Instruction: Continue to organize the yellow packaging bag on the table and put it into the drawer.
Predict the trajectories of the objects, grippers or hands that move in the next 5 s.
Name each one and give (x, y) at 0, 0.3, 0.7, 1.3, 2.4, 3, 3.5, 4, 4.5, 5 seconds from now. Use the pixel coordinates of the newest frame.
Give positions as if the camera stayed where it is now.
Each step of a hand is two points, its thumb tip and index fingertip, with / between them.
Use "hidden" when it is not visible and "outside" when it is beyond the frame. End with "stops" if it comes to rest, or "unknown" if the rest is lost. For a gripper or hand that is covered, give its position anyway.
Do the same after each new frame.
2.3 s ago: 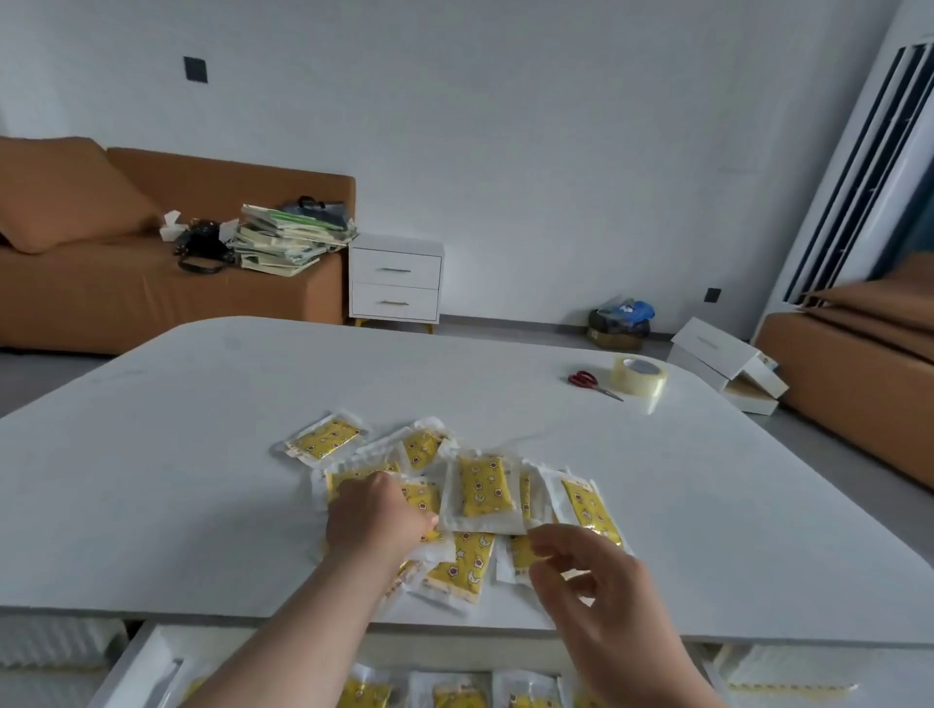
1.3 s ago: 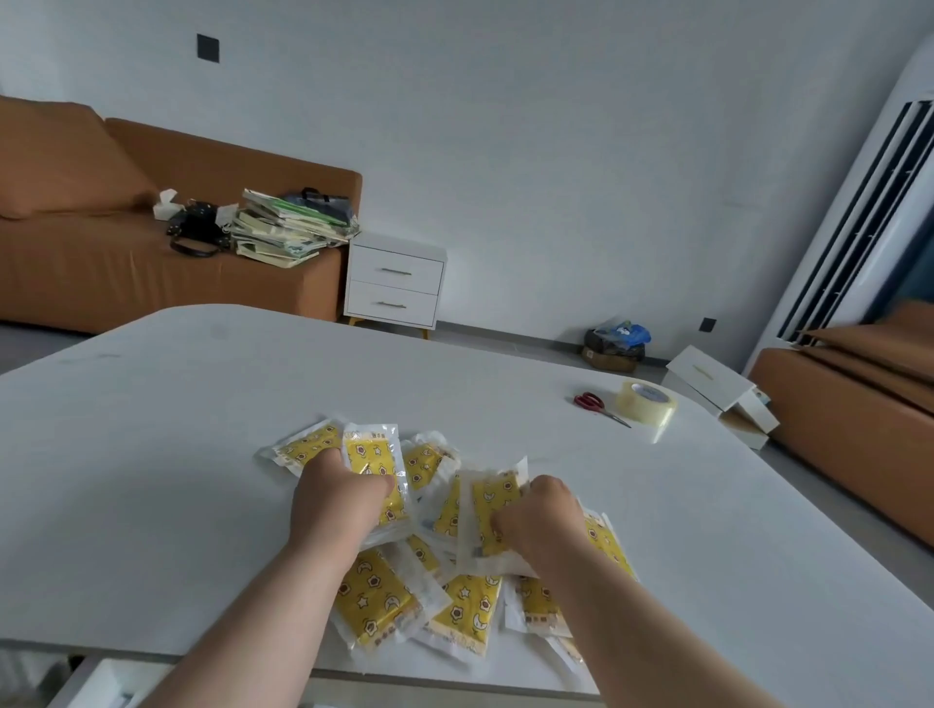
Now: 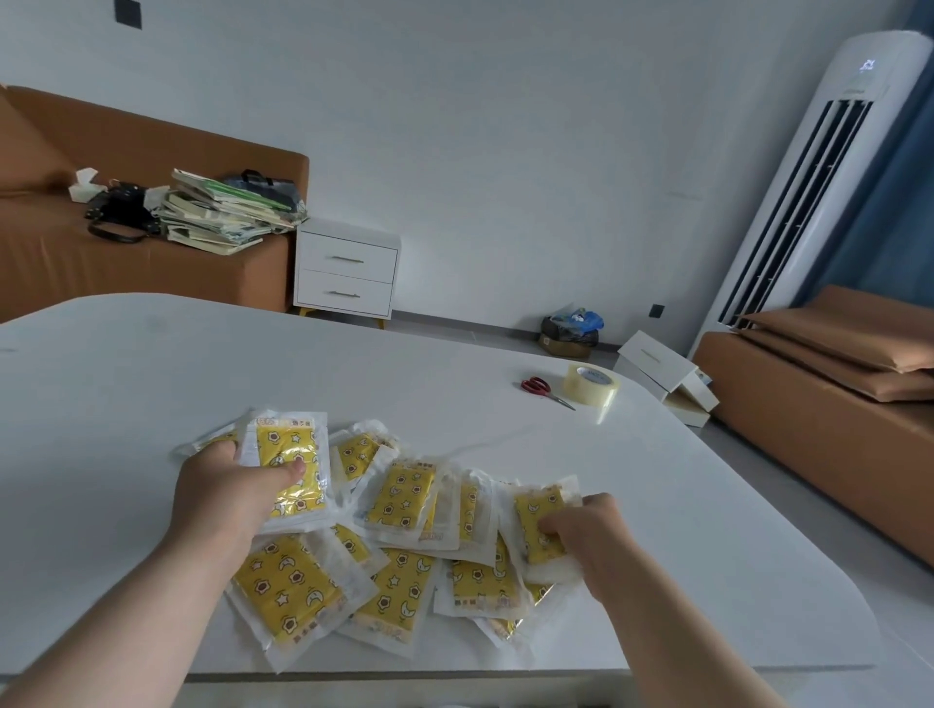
yellow packets in clear wrappers: (287, 467) (254, 470) (249, 494) (298, 575) (195, 548) outside outside outside outside outside
yellow packets in clear wrappers: (541, 524) (569, 507) (528, 460) (503, 481) (478, 467) outside outside outside outside outside
left hand: (307, 460)/(280, 463) (261, 471)/(246, 464) (258, 499)/(247, 486) (288, 589)/(254, 583) (187, 551)/(208, 542) outside outside outside outside outside
right hand: (543, 529)/(561, 520) (568, 518)/(573, 497) (520, 465)/(532, 438) (493, 485)/(502, 454) (464, 467)/(473, 455) outside/(249, 684) outside outside outside outside

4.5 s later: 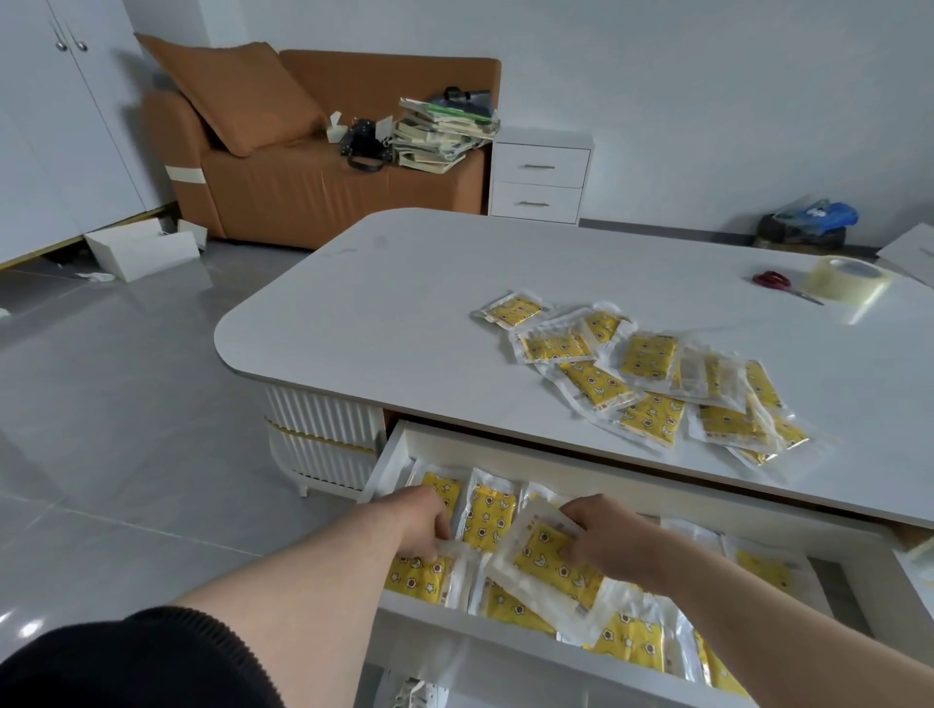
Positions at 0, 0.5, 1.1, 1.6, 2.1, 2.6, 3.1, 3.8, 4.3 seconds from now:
yellow packets in clear wrappers: (558, 565) (525, 596) (512, 594) (511, 596) (510, 596) (510, 594) (510, 594) (510, 594) hidden
left hand: (431, 553)/(448, 531) (431, 553)/(454, 532) (419, 529)/(456, 527) (414, 513)/(456, 509) (434, 537)/(463, 525) (434, 488)/(414, 485) (414, 527)/(448, 521) (433, 504)/(464, 495) (542, 426)/(548, 416)
right hand: (572, 556)/(552, 550) (539, 579)/(516, 575) (519, 576)/(483, 538) (515, 563)/(501, 521) (522, 573)/(502, 559) (566, 558)/(558, 544) (511, 589)/(512, 550) (540, 546)/(509, 507) (696, 472)/(676, 475)

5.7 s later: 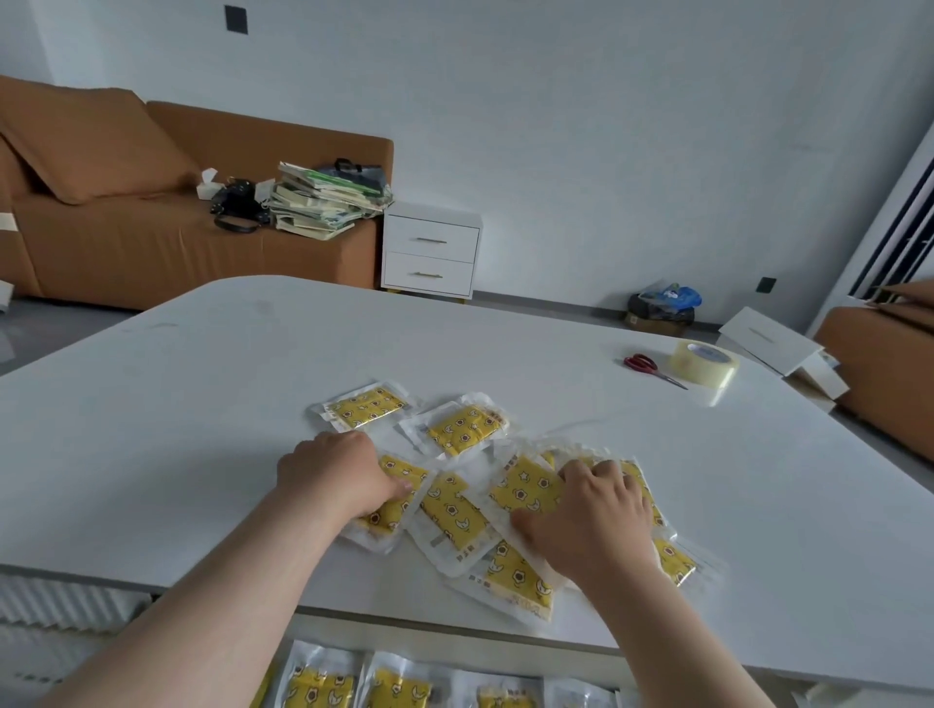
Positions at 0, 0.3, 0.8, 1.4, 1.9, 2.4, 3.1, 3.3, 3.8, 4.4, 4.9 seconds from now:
yellow packets in clear wrappers: (387, 496) (371, 507) (419, 481) (449, 501) (465, 488) (454, 469) (412, 451) (411, 452) (412, 450) (407, 449) (392, 456)
yellow packets in clear wrappers: (528, 492) (548, 485) (614, 455) (615, 448) (649, 458) (681, 456) (543, 474) (539, 469) (534, 467) (587, 442) (710, 509)
left hand: (414, 481)/(362, 462) (413, 496)/(372, 468) (425, 479)/(419, 453) (470, 494)/(392, 482) (479, 488)/(426, 442) (473, 485)/(422, 445) (422, 449)/(424, 446) (423, 450)/(428, 447) (424, 449)/(427, 448) (412, 451)/(419, 448) (398, 454)/(425, 438)
right hand: (510, 500)/(559, 477) (564, 480)/(568, 464) (618, 458)/(624, 447) (617, 449)/(628, 438) (652, 461)/(662, 449) (681, 464)/(685, 450) (556, 469)/(570, 475) (533, 480)/(565, 470) (536, 477)/(563, 453) (579, 461)/(584, 455) (703, 551)/(697, 515)

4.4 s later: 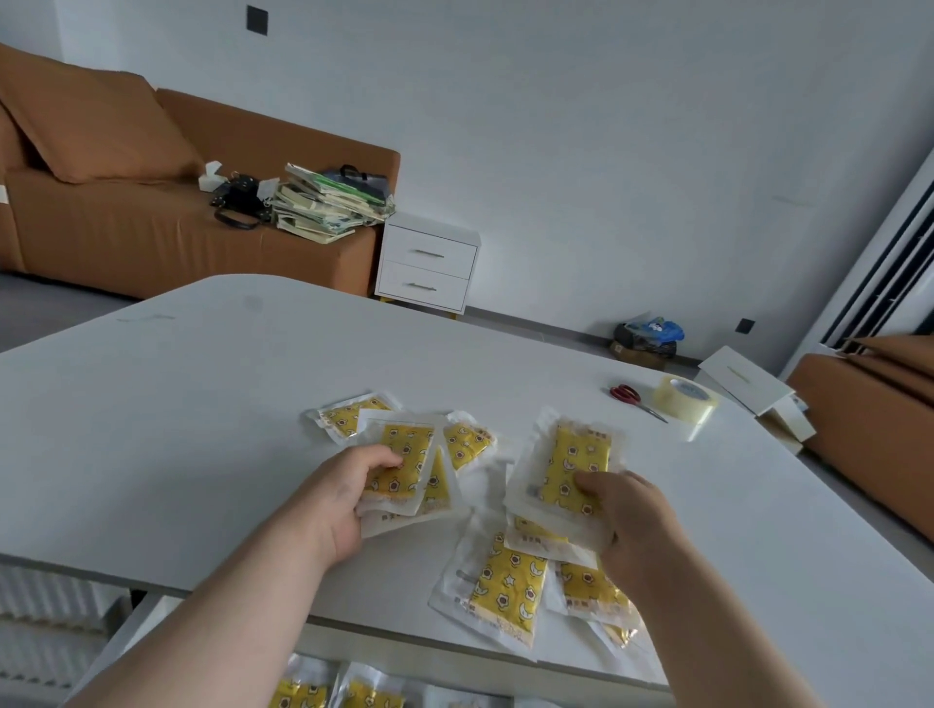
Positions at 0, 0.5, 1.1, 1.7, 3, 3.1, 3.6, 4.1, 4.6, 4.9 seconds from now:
yellow packets in clear wrappers: (401, 463) (398, 473) (482, 644) outside outside stops
yellow packets in clear wrappers: (574, 469) (743, 571) outside outside outside outside outside outside stops
left hand: (406, 465)/(412, 462) (401, 469)/(426, 455) (482, 649)/(474, 585) outside outside outside outside outside outside outside
right hand: (565, 486)/(570, 481) (679, 581)/(675, 547) outside/(706, 665) outside outside outside outside outside outside outside

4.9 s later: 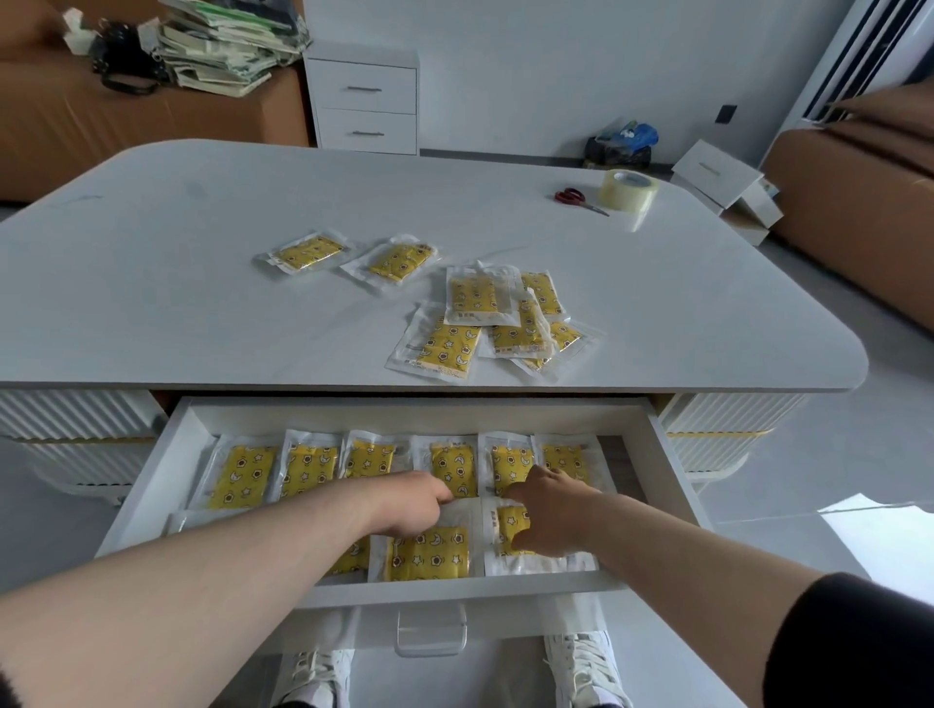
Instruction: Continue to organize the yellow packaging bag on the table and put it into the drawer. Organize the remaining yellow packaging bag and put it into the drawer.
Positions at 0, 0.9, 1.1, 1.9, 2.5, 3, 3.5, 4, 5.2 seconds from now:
yellow packets in clear wrappers: (447, 346) (447, 346) (460, 347) (434, 346) (420, 340) (507, 325) (520, 330) (530, 333) (382, 240)
yellow packets in clear wrappers: (476, 296) (476, 296) (476, 296) (490, 290) (546, 230) (646, 254) (636, 250) (638, 260) (501, 272)
left hand: (416, 507)/(454, 505) (432, 317)/(411, 327) (463, 333)/(417, 322) (448, 345)/(395, 319) (433, 339)/(397, 320) (515, 322)/(490, 321) (513, 321)/(495, 319) (530, 327)/(503, 315) (396, 236)/(393, 234)
right hand: (510, 541)/(499, 487) (554, 302)/(546, 315) (514, 269)/(518, 274) (486, 297)/(518, 286) (541, 243)/(553, 228) (637, 267)/(645, 256) (628, 259)/(637, 249) (632, 271)/(639, 259) (498, 274)/(513, 267)

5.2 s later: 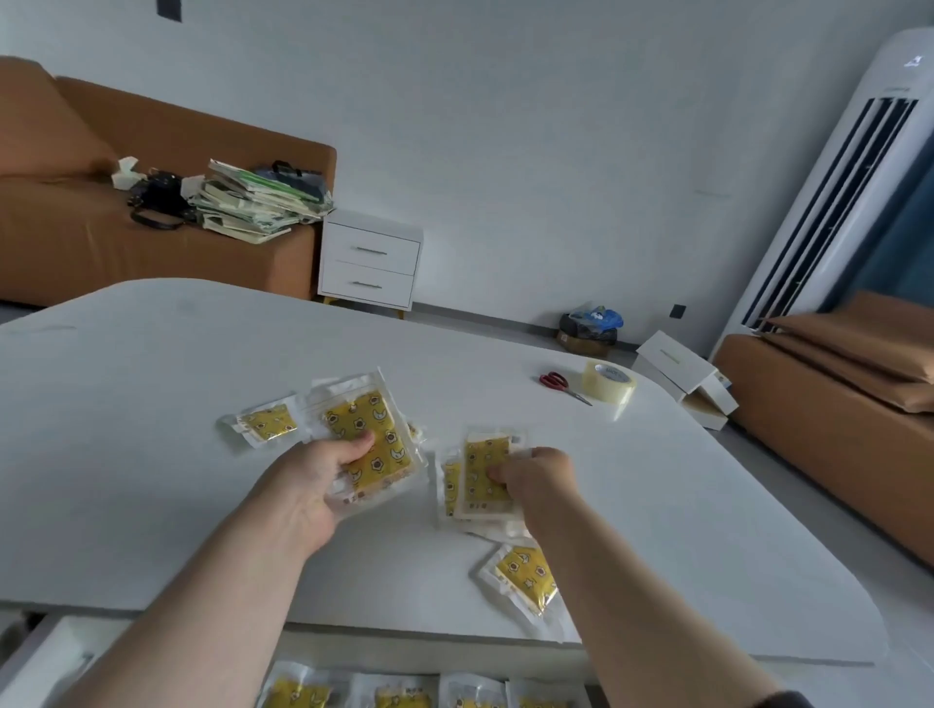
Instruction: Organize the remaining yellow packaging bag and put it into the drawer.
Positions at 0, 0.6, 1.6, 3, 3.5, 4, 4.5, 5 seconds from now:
yellow packets in clear wrappers: (368, 439) (366, 435) (342, 425) outside outside outside outside outside
yellow packets in clear wrappers: (489, 474) (473, 483) (493, 464) outside outside stops
left hand: (384, 434)/(380, 429) (382, 428)/(379, 426) (344, 415)/(343, 410) outside outside outside outside/(22, 704) outside/(125, 637)
right hand: (485, 474)/(502, 469) (472, 477)/(495, 481) (475, 467)/(472, 462) outside outside/(256, 685) outside/(177, 688) outside outside/(183, 707)

